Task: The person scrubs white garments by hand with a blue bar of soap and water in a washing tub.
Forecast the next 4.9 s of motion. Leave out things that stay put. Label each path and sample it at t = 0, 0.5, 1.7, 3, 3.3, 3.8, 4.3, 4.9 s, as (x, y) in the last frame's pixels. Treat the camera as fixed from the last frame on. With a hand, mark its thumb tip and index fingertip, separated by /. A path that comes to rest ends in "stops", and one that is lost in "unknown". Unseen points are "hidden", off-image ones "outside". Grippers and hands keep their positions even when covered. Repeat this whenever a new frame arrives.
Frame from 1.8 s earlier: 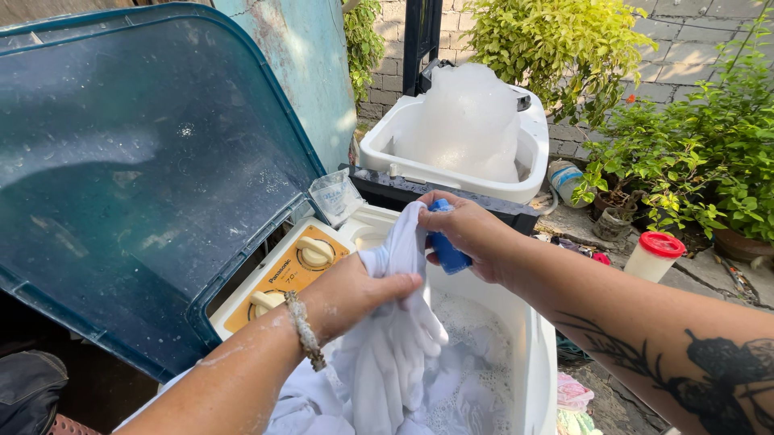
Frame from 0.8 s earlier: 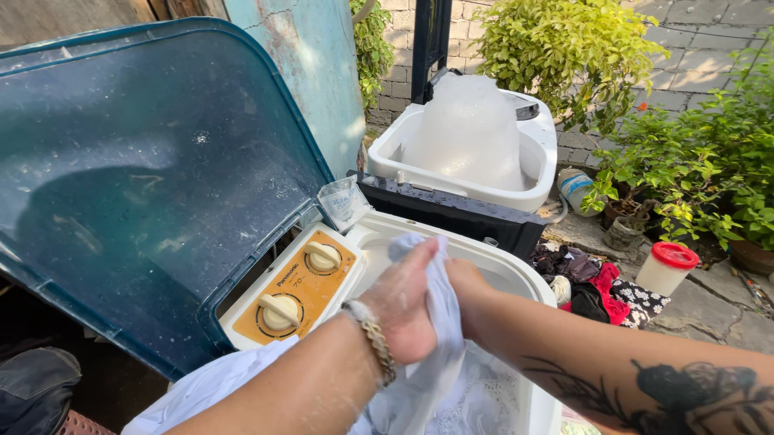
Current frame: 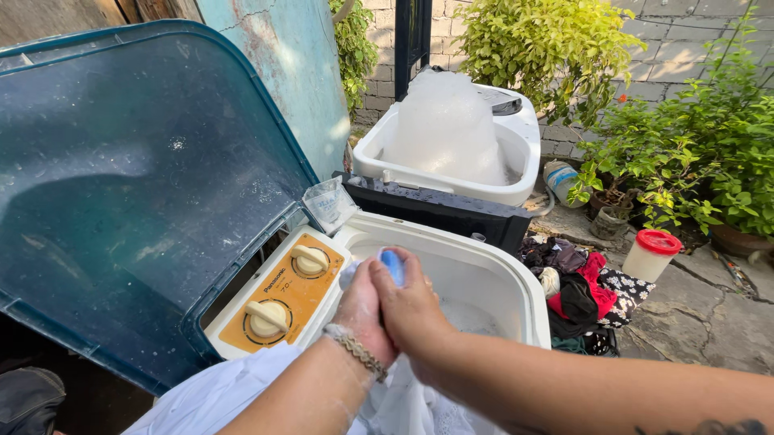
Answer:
wet white garment: (399, 387) (408, 317) (393, 332) (394, 355) (421, 339) (414, 396) (401, 388) (411, 313)
blue bar of soap: (392, 267) (441, 317) (483, 325) (414, 332) (409, 318) (399, 290) (385, 294) (470, 393)
left hand: (389, 247)/(428, 251) (375, 250)/(420, 246) (352, 271)/(386, 273) (370, 299)/(400, 300) (384, 281)/(426, 290) (386, 289)/(417, 296) (370, 277)/(403, 279) (412, 197)/(449, 235)
right hand: (390, 265)/(393, 258) (423, 254)/(413, 256) (475, 317)/(476, 311) (403, 328)/(397, 331) (439, 298)/(411, 307) (392, 294)/(389, 288) (376, 287)/(379, 286) (442, 393)/(443, 368)

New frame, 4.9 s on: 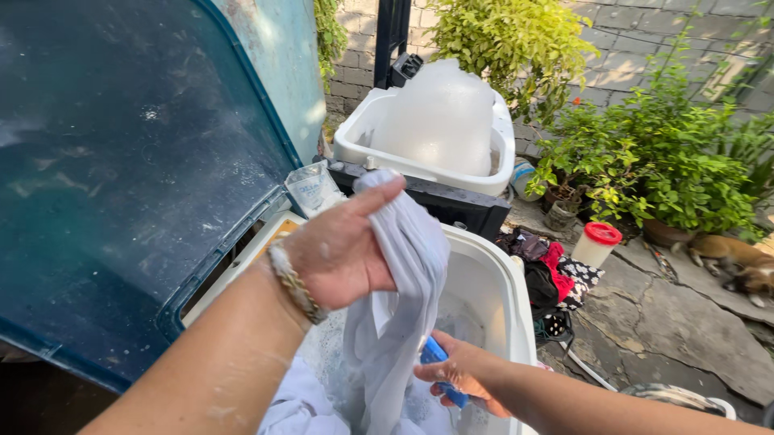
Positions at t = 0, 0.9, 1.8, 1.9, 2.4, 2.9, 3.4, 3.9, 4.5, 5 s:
wet white garment: (397, 296) (389, 303) (404, 332) (416, 342) (400, 309) (400, 311) (395, 308) (390, 368) (388, 313) (391, 304)
blue bar of soap: (443, 369) (455, 230) (447, 313) (446, 322) (442, 366) (475, 310) (436, 274) (436, 315) (435, 354) (492, 323)
left hand: (394, 181)/(430, 218) (300, 273)/(367, 287) (386, 292)/(410, 298) (398, 294)/(427, 303) (351, 220)/(405, 235) (305, 218)/(366, 224) (305, 247)/(375, 240) (361, 293)/(392, 291) (339, 239)/(388, 250) (308, 181)/(381, 211)
right hand: (417, 371)/(416, 348) (447, 183)/(439, 194) (400, 299)/(383, 304) (413, 307)/(384, 321) (426, 342)/(408, 337) (445, 284)/(446, 287) (400, 261)/(396, 258) (378, 291)/(365, 301) (416, 330)/(405, 335) (464, 296)/(466, 296)

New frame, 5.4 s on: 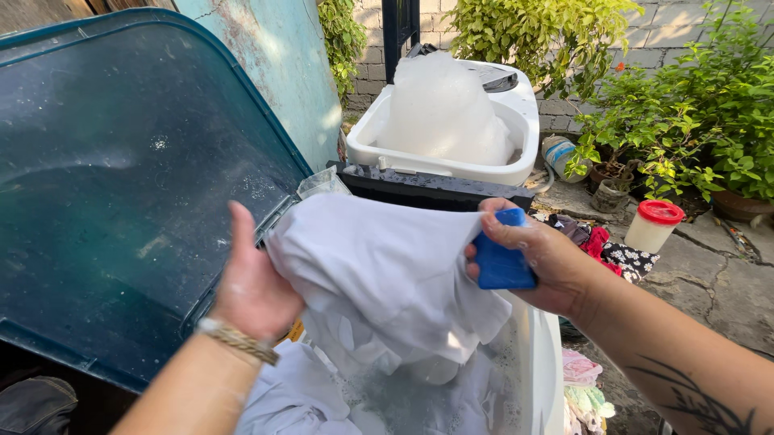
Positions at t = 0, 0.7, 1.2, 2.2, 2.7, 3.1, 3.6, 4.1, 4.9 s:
wet white garment: (387, 278) (441, 362) (408, 413) (402, 317) (396, 330) (406, 344) (377, 346) (429, 326) (394, 337)
blue bar of soap: (503, 255) hidden hidden (489, 259) (513, 313) (448, 315) (375, 317) (382, 307) (394, 289)
left hand: (249, 200)/(348, 217) (417, 305)/(450, 306) (401, 297)/(428, 309) (353, 308)/(402, 327) (367, 267)/(392, 274) (372, 274)/(419, 278) (359, 297)/(407, 307) (380, 262)/(430, 282) (371, 292)/(414, 288)
right hand: (479, 225)/(482, 223) (423, 297)/(402, 314) (414, 311)/(401, 310) (471, 228)/(472, 218) (477, 307)/(467, 297) (404, 276)/(398, 285) (387, 317)/(382, 316) (432, 285)/(411, 296) (394, 297)/(396, 281)

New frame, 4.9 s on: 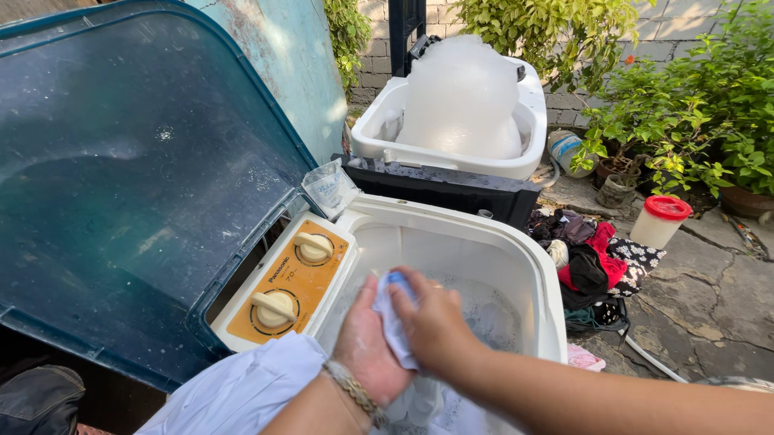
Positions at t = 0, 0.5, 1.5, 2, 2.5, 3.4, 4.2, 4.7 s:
wet white garment: (399, 332) (402, 345) (392, 324) (381, 312) (405, 284) (417, 358) (379, 280) (396, 268)
blue bar of soap: (399, 284) (416, 309) (454, 365) (498, 294) (516, 222) (423, 298) (473, 279) (502, 214)
left hand: (375, 286)/(419, 283) (371, 288)/(415, 286) (364, 226)/(398, 244) (317, 220)/(391, 236) (275, 182)/(387, 210) (391, 310)/(427, 302) (282, 218)/(332, 189) (291, 178)/(343, 199)
right hand: (399, 291)/(401, 276) (400, 284)/(393, 296) (443, 324)/(433, 330) (451, 283)/(444, 270) (485, 177)/(480, 182) (400, 296)/(396, 306) (439, 268)/(433, 259) (473, 179)/(457, 175)

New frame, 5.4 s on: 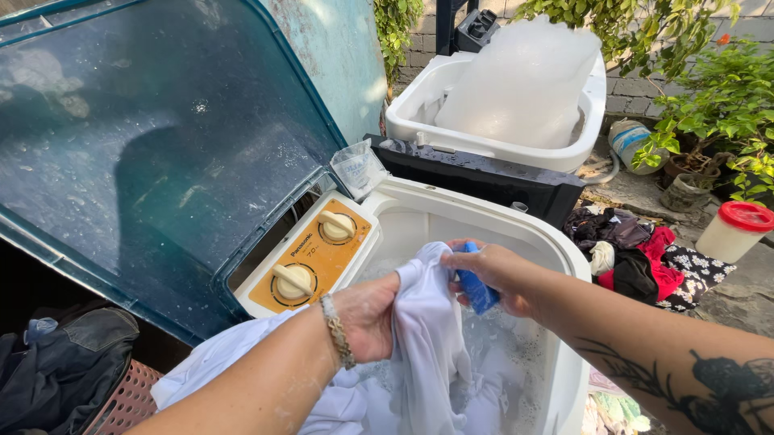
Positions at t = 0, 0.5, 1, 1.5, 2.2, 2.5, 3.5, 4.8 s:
wet white garment: (429, 326) (424, 317) (432, 295) (436, 366) (429, 351) (407, 395) (430, 298) (405, 312)
blue bar of soap: (475, 283) (487, 326) (503, 280) (474, 286) (439, 293) (387, 298) hidden (465, 292)
left hand: (419, 257)/(447, 284) (355, 222)/(391, 231) (376, 236)/(433, 255) (399, 285)/(459, 316) (423, 298)/(446, 309) (386, 272)/(418, 283) (421, 259)/(444, 257) (423, 247)/(436, 254)
right hand: (446, 262)/(446, 254) (448, 329)/(439, 317) (460, 263)/(458, 264) (426, 309)/(410, 316) (401, 290)/(417, 298) (372, 296)/(378, 284) (434, 244)/(436, 242) (438, 278)/(431, 266)

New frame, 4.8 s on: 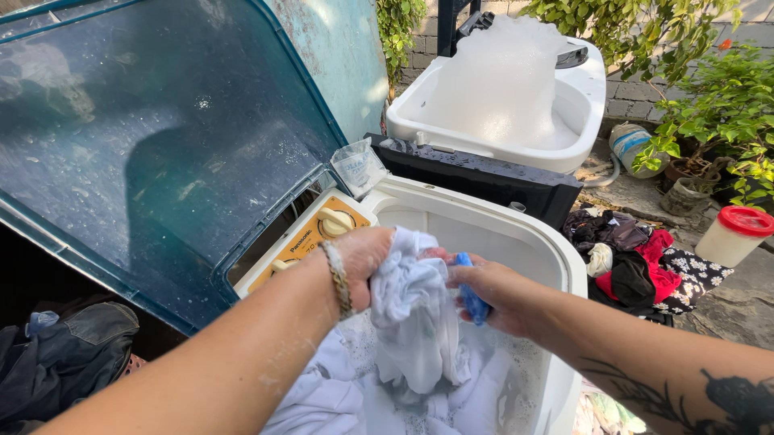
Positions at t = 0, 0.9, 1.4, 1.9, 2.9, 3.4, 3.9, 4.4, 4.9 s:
wet white garment: (411, 308) (407, 236) (452, 310) (438, 285) (422, 294) (400, 319) (436, 336) (430, 394) (429, 302)
blue bar of soap: (470, 290) (554, 219) (532, 269) (549, 242) (502, 271) (493, 267) (452, 269) (414, 271) (492, 335)
left hand: (430, 242)/(443, 250) (333, 146)/(363, 152) (400, 251)/(428, 263) (414, 225)/(431, 234) (408, 221)/(432, 229) (396, 231)/(426, 260) (437, 274)/(459, 281) (413, 266)/(444, 272) (394, 216)/(433, 228)
right hand: (444, 275)/(437, 263) (529, 173)/(501, 178) (508, 228)/(497, 243) (509, 208)/(509, 214) (472, 253)/(470, 251) (466, 232)/(457, 242) (434, 271)/(426, 272) (420, 272)/(413, 269) (461, 315)/(462, 315)

